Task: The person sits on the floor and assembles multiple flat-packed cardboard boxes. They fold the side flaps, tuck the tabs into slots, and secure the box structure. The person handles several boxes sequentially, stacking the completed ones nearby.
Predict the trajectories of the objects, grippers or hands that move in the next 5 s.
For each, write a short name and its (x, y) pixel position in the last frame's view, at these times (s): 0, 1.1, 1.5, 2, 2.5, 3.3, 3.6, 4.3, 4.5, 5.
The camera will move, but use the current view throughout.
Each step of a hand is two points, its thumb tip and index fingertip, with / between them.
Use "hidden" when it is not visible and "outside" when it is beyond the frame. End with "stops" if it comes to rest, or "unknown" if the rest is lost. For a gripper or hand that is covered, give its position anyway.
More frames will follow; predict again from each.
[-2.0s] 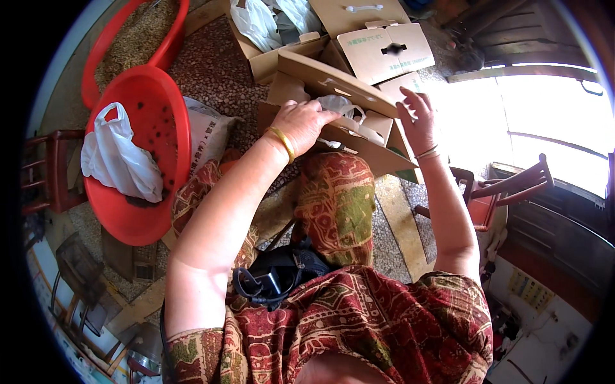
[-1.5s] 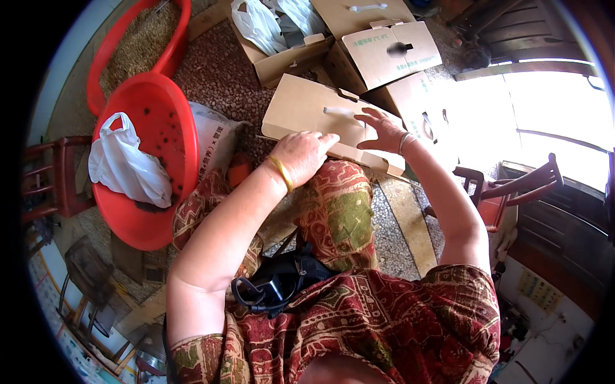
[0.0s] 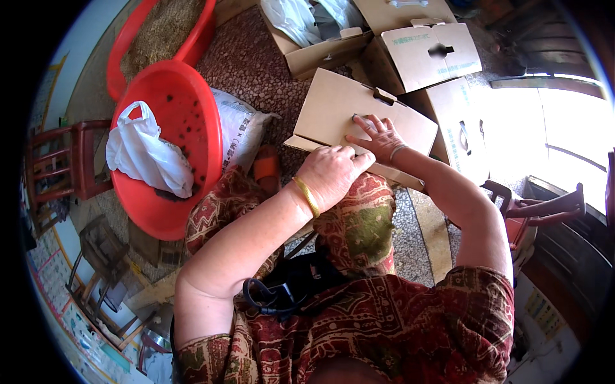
left hand: (351, 166)/(366, 154) (352, 139)/(360, 117) (348, 151)/(353, 131) (345, 152)/(351, 131) (347, 151)/(352, 124) (345, 165)/(352, 144) stops
right hand: (367, 158)/(348, 137) (402, 110)/(398, 105) (399, 105)/(396, 101) (378, 133)/(379, 128) (379, 141)/(381, 136) (397, 121)/(400, 111) (397, 127)/(396, 116) (395, 125)/(394, 112) (394, 125)/(393, 113) (387, 117)/(385, 108)

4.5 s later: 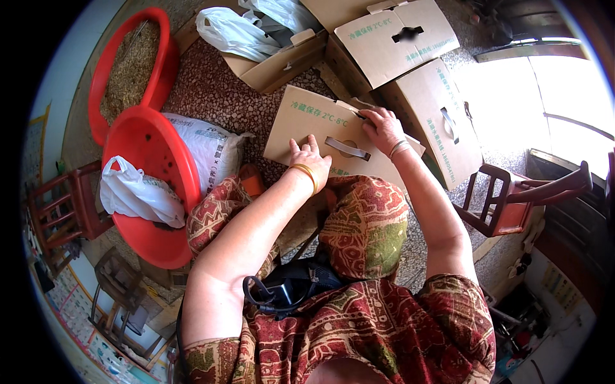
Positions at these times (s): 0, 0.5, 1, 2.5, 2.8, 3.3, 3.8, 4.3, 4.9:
cardboard box with green print and white handle: (341, 136) (341, 137) (340, 138) (341, 137) (342, 135) (341, 133) (338, 127) (363, 125) (473, 115)
left hand: (320, 177)/(324, 157) (320, 175)/(324, 157) (321, 172)/(325, 157) (323, 176)/(325, 157) (324, 176)/(325, 154) (324, 175)/(327, 153) (308, 178)/(308, 153) (274, 168)/(270, 147) (286, 169)/(284, 146)
right hand: (366, 125)/(363, 113) (357, 118)/(355, 108) (354, 117)/(353, 111) (362, 127)/(361, 112) (368, 124)/(365, 110) (369, 121)/(372, 107) (358, 141)/(363, 139) (378, 126)/(384, 126) (529, 115)/(529, 121)

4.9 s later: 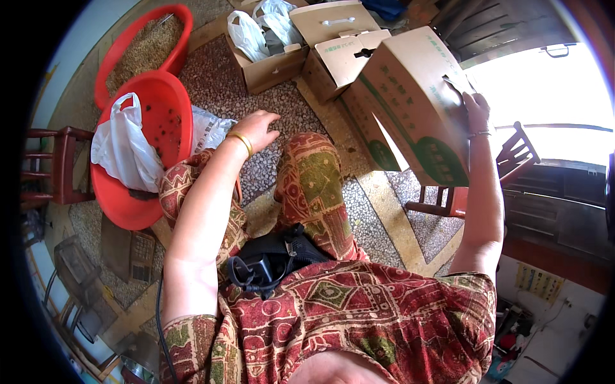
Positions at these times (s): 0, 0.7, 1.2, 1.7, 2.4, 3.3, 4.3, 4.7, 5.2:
cardboard box with green print and white handle: (421, 104) (427, 124) (424, 122) (429, 123) stops
open cardboard box holding white plastic bags: (267, 50) (267, 50) (267, 50) (267, 50) (267, 50) (265, 47) (227, 57) stops
left hand: (276, 132)/(277, 116) (288, 132)/(291, 115) (288, 132)/(293, 115) (289, 138)/(292, 122) (291, 144)/(296, 128) (279, 137)/(285, 121) (272, 127)/(271, 115) (282, 129)/(283, 116) (281, 131)/(283, 118)
right hand: (462, 94)/(464, 101) (459, 119)/(461, 121) (453, 120)/(462, 118) (358, 93)/(356, 77) (350, 76)/(350, 67) (275, 79)/(278, 62) (294, 76)/(293, 63) (312, 73)/(321, 60) (311, 73)/(315, 62)

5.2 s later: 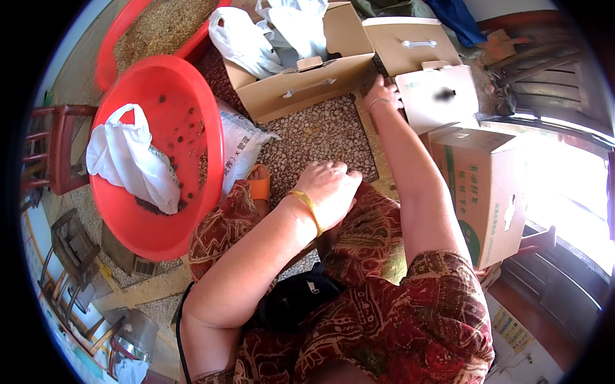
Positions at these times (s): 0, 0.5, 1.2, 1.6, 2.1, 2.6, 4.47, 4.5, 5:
cardboard box with green print and slotted lid: (425, 79) (420, 82) (407, 87) (422, 87) (417, 100) (433, 114) (422, 107) (420, 107) (417, 104)
cardboard box with green print and white handle: (420, 180) (420, 180) (420, 180) (420, 180) (420, 180) (427, 181) (448, 181) stops
left hand: (351, 198)/(354, 177) (348, 197)/(351, 176) (353, 195)/(357, 174) (352, 194)/(354, 172) (357, 194)/(360, 172) (366, 198)/(370, 177) (361, 198)/(365, 176) (361, 199)/(364, 176) (347, 195)/(347, 170)
right hand: (377, 92)/(385, 78) (387, 108)/(385, 103) (355, 121)/(355, 121) (389, 122)/(389, 122) (374, 140)/(372, 139) (412, 177)/(410, 170) (401, 169)/(407, 147) (397, 163)/(405, 140) (383, 105)/(389, 90)

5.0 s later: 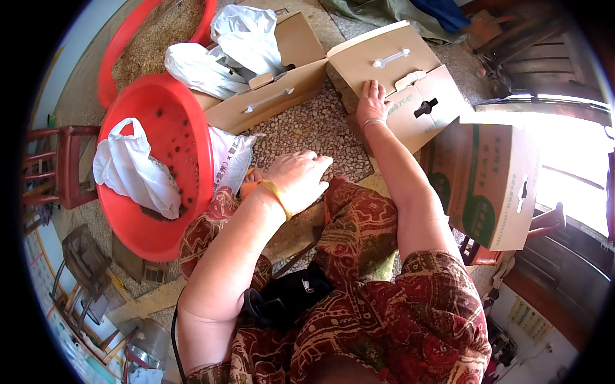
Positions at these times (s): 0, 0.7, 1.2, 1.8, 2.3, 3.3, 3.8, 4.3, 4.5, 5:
cardboard box with green print and slotted lid: (396, 91) (410, 103) (398, 128) (394, 145) (398, 165) (396, 160) (396, 160) (393, 153) (393, 147) (415, 161)
left hand: (324, 184)/(324, 161) (328, 185)/(329, 163) (334, 176)/(334, 155) (305, 182)/(304, 166) (335, 206)/(334, 190) (279, 302)/(291, 286) (325, 214)/(327, 196) (319, 178)/(302, 156) (314, 175)/(299, 154) (320, 179)/(302, 157)
right hand: (366, 98)/(370, 82) (389, 124)/(395, 102) (368, 175)/(371, 154) (374, 208)/(379, 193) (376, 215)/(379, 208) (357, 236)/(360, 228) (361, 221)/(359, 216) (376, 202)/(372, 199) (381, 203)/(377, 196) (414, 215)/(423, 209)

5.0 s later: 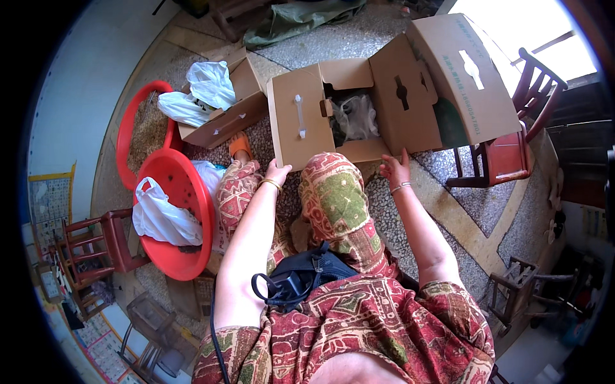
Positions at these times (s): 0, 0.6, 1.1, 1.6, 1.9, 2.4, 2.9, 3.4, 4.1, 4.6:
cardboard box with green print and slotted lid: (354, 110) (351, 113) (355, 112) (354, 111) (369, 102) (375, 105) (373, 105) (372, 106) (374, 111) (372, 112)
left hand: (291, 166)/(275, 158) (288, 164)/(271, 164) (254, 174)/(261, 160) (245, 183)/(253, 167) (248, 183)/(256, 168) (249, 185)/(257, 168) (237, 192)/(246, 174) (245, 187)/(253, 169) (242, 192)/(250, 175) (250, 189)/(257, 174)
right hand: (390, 157)/(404, 150) (354, 170)/(351, 164) (321, 161)/(316, 148) (318, 160)/(319, 140) (334, 155)/(335, 148) (369, 140)/(373, 133) (383, 122)/(389, 112) (385, 117)/(387, 118) (379, 95)/(379, 97) (374, 107)/(375, 100)

